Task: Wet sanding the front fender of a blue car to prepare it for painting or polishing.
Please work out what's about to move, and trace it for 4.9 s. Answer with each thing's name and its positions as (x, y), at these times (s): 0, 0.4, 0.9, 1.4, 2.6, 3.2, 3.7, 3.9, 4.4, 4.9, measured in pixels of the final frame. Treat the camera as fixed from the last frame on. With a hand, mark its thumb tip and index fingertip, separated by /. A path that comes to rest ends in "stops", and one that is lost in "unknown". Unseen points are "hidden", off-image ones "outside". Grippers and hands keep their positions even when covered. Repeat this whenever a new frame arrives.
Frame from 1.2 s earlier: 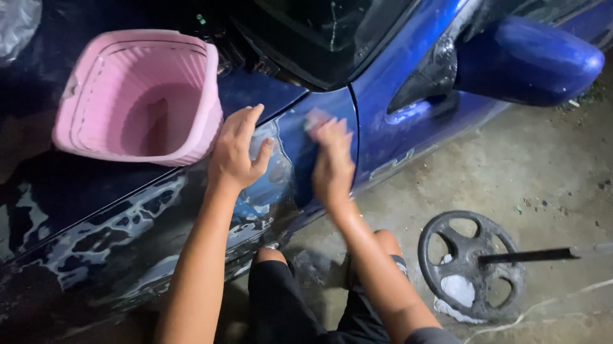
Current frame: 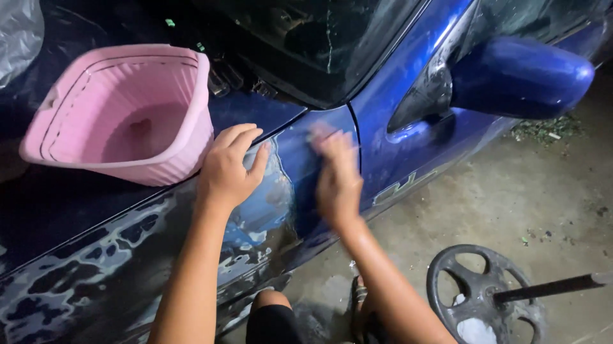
pink folded sandpaper: (322, 135) (308, 148) (285, 174) (334, 126) (341, 117) (294, 167) (337, 119) (276, 185) (314, 143) (329, 127)
left hand: (265, 145)/(261, 130) (271, 154)/(271, 130) (284, 169)/(275, 133) (272, 156)/(269, 134) (263, 149)/(266, 134) (260, 147)/(265, 137) (259, 144)/(262, 136) (258, 143)/(263, 136) (256, 143)/(261, 137) (252, 140)/(257, 135)
right hand: (327, 160)/(317, 148) (320, 170)/(311, 155) (305, 185)/(293, 168) (329, 150)/(317, 131) (343, 153)/(338, 134) (315, 180)/(300, 163) (336, 154)/(326, 137) (296, 197)/(282, 179) (323, 158)/(310, 141) (338, 159)/(327, 141)

